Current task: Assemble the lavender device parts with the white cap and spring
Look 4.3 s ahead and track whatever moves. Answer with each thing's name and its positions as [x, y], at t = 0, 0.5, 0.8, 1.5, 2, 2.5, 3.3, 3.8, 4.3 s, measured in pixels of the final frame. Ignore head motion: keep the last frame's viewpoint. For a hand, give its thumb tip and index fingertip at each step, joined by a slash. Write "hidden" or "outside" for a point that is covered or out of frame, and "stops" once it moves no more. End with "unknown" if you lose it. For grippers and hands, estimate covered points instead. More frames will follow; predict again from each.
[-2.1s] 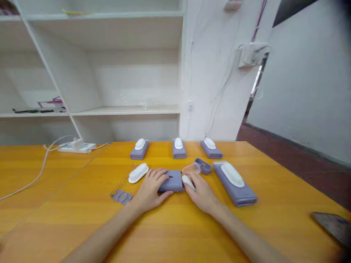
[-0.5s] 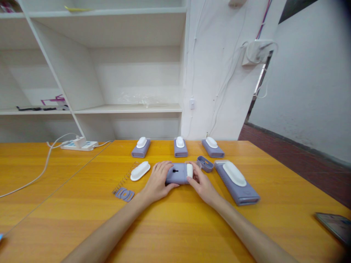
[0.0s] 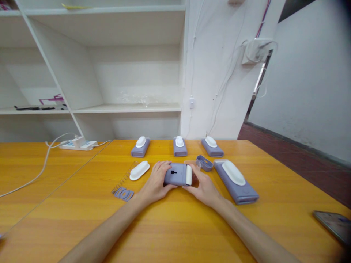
lavender device body: [175, 175] [174, 175] [175, 176] [174, 177] [173, 177] [173, 177] [170, 175] [170, 174] [169, 170]
white roller head: [189, 175] [188, 175] [189, 176] [187, 178] [186, 178] [186, 176] [184, 175] [183, 173] [182, 172]
clear plastic cap: [194, 164] [194, 164] [194, 164] [194, 164] [194, 164] [194, 164] [194, 164] [194, 164] [191, 171]
left hand: [175, 186]/[174, 168] [175, 186]/[174, 168] [175, 186]/[174, 169] [176, 187]/[173, 164] [176, 186]/[174, 166] [177, 186]/[172, 165] [174, 184]/[169, 163] [173, 184]/[169, 162] [166, 177]/[166, 160]
right hand: [185, 186]/[186, 166] [184, 186]/[186, 164] [183, 187]/[186, 166] [183, 189]/[186, 167] [184, 188]/[186, 166] [187, 175]/[182, 172] [197, 170]/[192, 166] [195, 177]/[194, 168] [194, 175]/[193, 176]

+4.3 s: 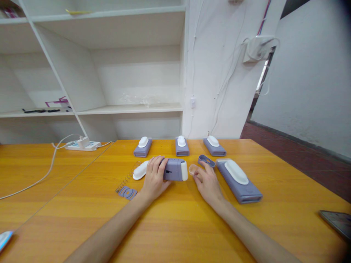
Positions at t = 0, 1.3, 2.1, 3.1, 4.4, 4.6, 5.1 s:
lavender device body: [172, 169] [177, 172] [179, 173] [178, 169] [183, 173] stops
white roller head: [184, 171] [191, 171] [192, 171] [187, 162] hidden hidden hidden
clear plastic cap: [193, 170] [192, 170] [193, 170] [186, 161] [180, 158] stops
white oval cover: [140, 171] [140, 171] [140, 171] [140, 171] [162, 161] [162, 162] [162, 165]
left hand: [169, 176]/[169, 159] [182, 183]/[178, 162] [182, 184]/[179, 164] [180, 178]/[177, 166] [166, 169]/[161, 162] [170, 169]/[163, 158] [158, 161]/[151, 158]
right hand: [197, 175]/[195, 175] [191, 166]/[190, 162] [183, 172]/[190, 162] [189, 169]/[191, 162] [181, 185]/[181, 168] stops

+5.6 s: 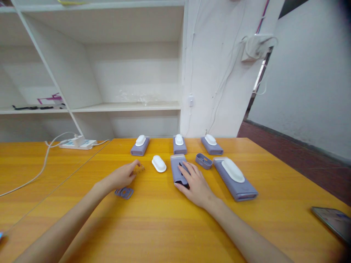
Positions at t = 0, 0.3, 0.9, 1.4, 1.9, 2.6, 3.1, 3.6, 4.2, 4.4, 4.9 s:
lavender device body: [179, 171] [179, 171] [179, 170] [176, 175] [176, 176] [176, 175] [176, 176] [177, 175] [177, 175] [177, 175] [169, 171]
white oval cover: [159, 164] [159, 164] [163, 163] [176, 166] [175, 166] [176, 166] [176, 166] [176, 165] [177, 165] [176, 164] [167, 163]
metal coil spring: [135, 172] [133, 174] [130, 178] [126, 182] stops
left hand: [135, 175]/[140, 167] [157, 174]/[156, 156] [167, 169]/[163, 158] [181, 177]/[178, 160] [180, 177]/[177, 159] [181, 179]/[179, 159] [180, 178]/[179, 154] [179, 179]/[179, 155] [182, 176]/[180, 153] [180, 177]/[178, 153] [173, 168]/[161, 153]
right hand: [178, 184]/[179, 167] [178, 184]/[179, 167] [177, 182]/[178, 163] [175, 181]/[182, 161] [175, 181]/[181, 161] [175, 181]/[181, 161] [185, 178]/[181, 161] [187, 178]/[180, 162] [188, 178]/[181, 163] [188, 178]/[181, 163] [190, 172]/[189, 164]

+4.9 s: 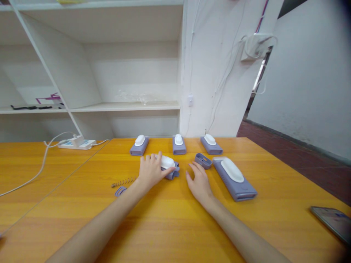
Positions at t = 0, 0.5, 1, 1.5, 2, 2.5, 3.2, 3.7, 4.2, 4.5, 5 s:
lavender device body: [168, 171] [158, 159] stops
white oval cover: [167, 163] [157, 153] stops
metal coil spring: [124, 182] [124, 182] [137, 177] [177, 172] [187, 167] [204, 174] [201, 172] [204, 174] [203, 176] [202, 174] [204, 173]
flat lavender pusher plate: [121, 191] [121, 191] [121, 191] [121, 191] [129, 190] [169, 170] [183, 174] [184, 174] [182, 172] [183, 174] [182, 170]
hollow lavender end cap: [203, 161] [200, 159] [195, 160] stops
left hand: [172, 168]/[161, 153] [157, 155]/[149, 151] [137, 178]/[135, 178] [170, 182]/[174, 171] [141, 188]/[133, 188] [173, 167]/[171, 164] [185, 170]/[186, 166] [188, 173]/[186, 162] [183, 167]/[182, 165] stops
right hand: [189, 172]/[188, 164] [197, 172]/[198, 163] [192, 172]/[188, 163] [187, 176]/[185, 172] [187, 171]/[188, 173] [188, 169]/[188, 166] [190, 167]/[189, 165] [188, 171]/[189, 165] stops

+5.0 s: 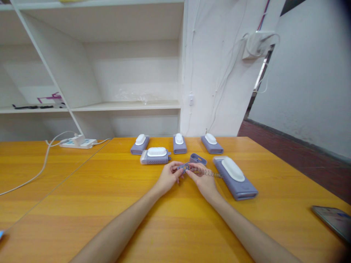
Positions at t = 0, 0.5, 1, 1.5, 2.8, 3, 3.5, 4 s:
metal coil spring: [205, 172] [199, 172] [202, 167] [198, 169] stops

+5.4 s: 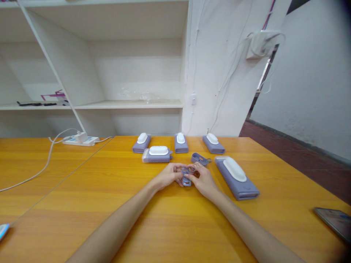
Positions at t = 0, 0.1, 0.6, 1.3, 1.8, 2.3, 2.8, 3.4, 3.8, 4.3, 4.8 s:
metal coil spring: [198, 167] [198, 167] [197, 165] [195, 167] [198, 175] [195, 166] [197, 170] [196, 170] [198, 171] [195, 166] [192, 164]
left hand: [187, 177]/[192, 169] [187, 177]/[192, 169] [187, 171]/[187, 162] [186, 173]/[188, 164] [186, 176]/[190, 167] [186, 171]/[187, 161] [188, 171]/[187, 163] [186, 175]/[189, 164] [186, 176]/[190, 165] [186, 171]/[186, 160] [185, 175]/[190, 164]

